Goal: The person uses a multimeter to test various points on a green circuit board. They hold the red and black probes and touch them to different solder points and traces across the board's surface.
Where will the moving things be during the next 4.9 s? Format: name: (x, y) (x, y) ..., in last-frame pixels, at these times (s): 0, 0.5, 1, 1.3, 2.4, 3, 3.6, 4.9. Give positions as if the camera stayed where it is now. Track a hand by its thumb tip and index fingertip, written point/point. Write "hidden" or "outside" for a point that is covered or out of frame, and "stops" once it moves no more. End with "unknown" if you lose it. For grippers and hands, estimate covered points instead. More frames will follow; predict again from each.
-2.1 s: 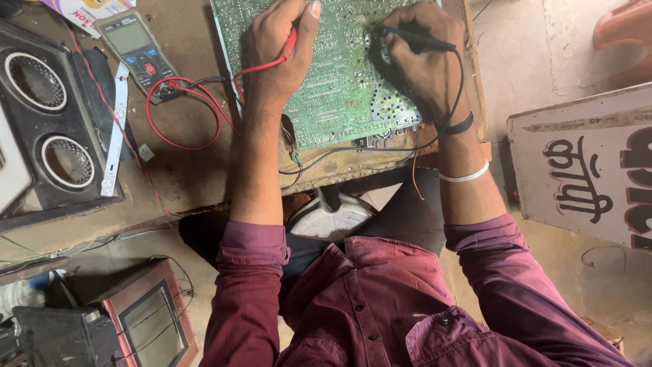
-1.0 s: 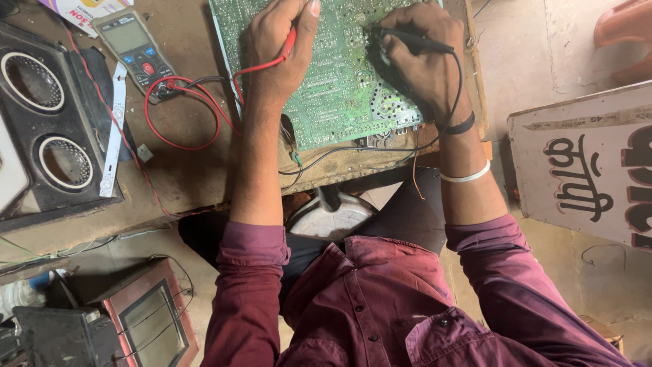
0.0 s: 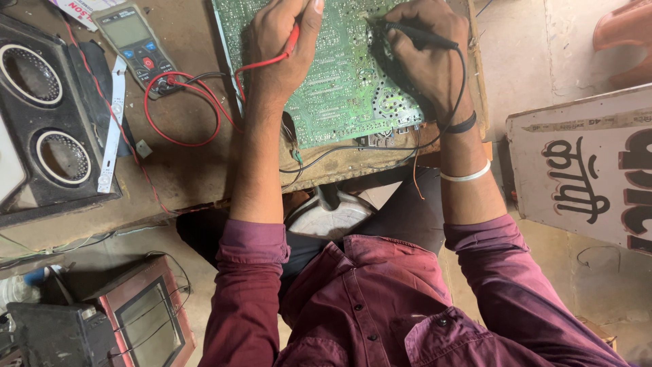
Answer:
red multimeter probe: (295, 31) (296, 31) (296, 30) (296, 29) (310, 46) (310, 39) (310, 36) (309, 31)
black multimeter probe: (421, 35) (423, 31) (422, 30) (425, 33) (421, 37) (462, 23) hidden (442, 13)
left hand: outside/(307, 21) outside/(307, 19) outside/(309, 15) outside/(312, 10) (348, 36)/(343, 28) (345, 17)/(332, 25) (344, 18)/(332, 26) (333, 14)/(333, 17)
right hand: (400, 33)/(397, 17) (401, 31)/(397, 17) (399, 32)/(395, 18) (399, 33)/(397, 18) (385, 42)/(390, 22) (429, 11)/(424, 19) outside/(419, 15) (409, 1)/(403, 10)

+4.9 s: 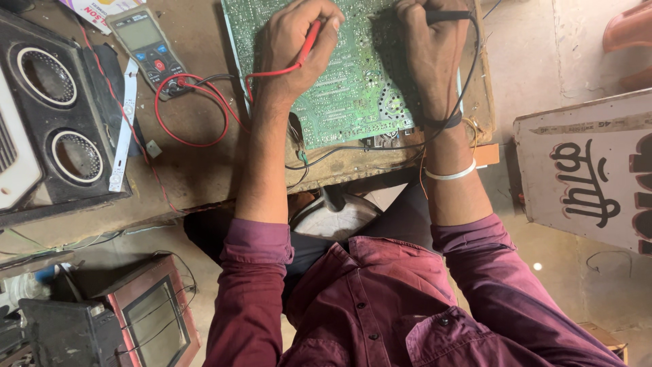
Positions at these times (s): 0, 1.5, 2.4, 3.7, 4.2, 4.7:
red multimeter probe: (312, 36) (315, 38) (300, 5) (307, 24) stops
black multimeter probe: (443, 15) (434, 21) (434, 29) (419, 32) stops
left hand: (335, 19)/(335, 21) (353, 30)/(342, 29) (326, 2)/outside (333, 24)/(331, 8) stops
right hand: (411, 4)/(405, 13) (418, 4)/outside (409, 11)/(399, 13) (389, 15)/(379, 17) stops

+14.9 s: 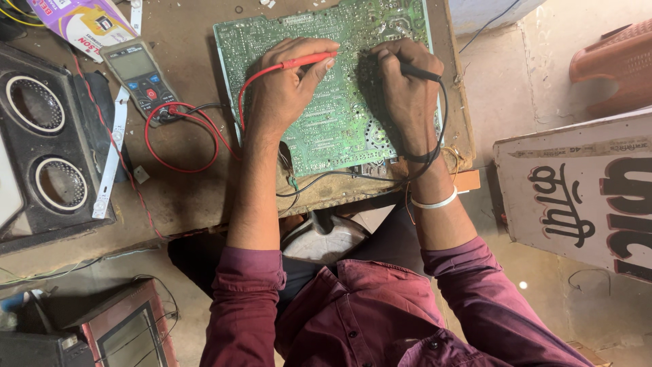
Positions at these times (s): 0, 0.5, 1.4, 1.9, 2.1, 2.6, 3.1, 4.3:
black multimeter probe: (415, 70) (414, 70) (410, 68) (411, 69) (413, 69) (392, 84) (407, 86) (418, 69)
left hand: (334, 62)/(333, 49) (335, 61)/(333, 48) (333, 62)/(332, 48) (333, 60)/(331, 48) (333, 61)/(332, 47) (334, 66)/(331, 54) (329, 57)/(327, 52) (324, 50)/(324, 41)
right hand: (388, 52)/(379, 50) (388, 50)/(379, 50) (385, 51)/(377, 49) (385, 50)/(376, 49) (386, 51)/(377, 49) (356, 76)/(360, 60) (369, 67)/(369, 60) (394, 51)/(384, 52)

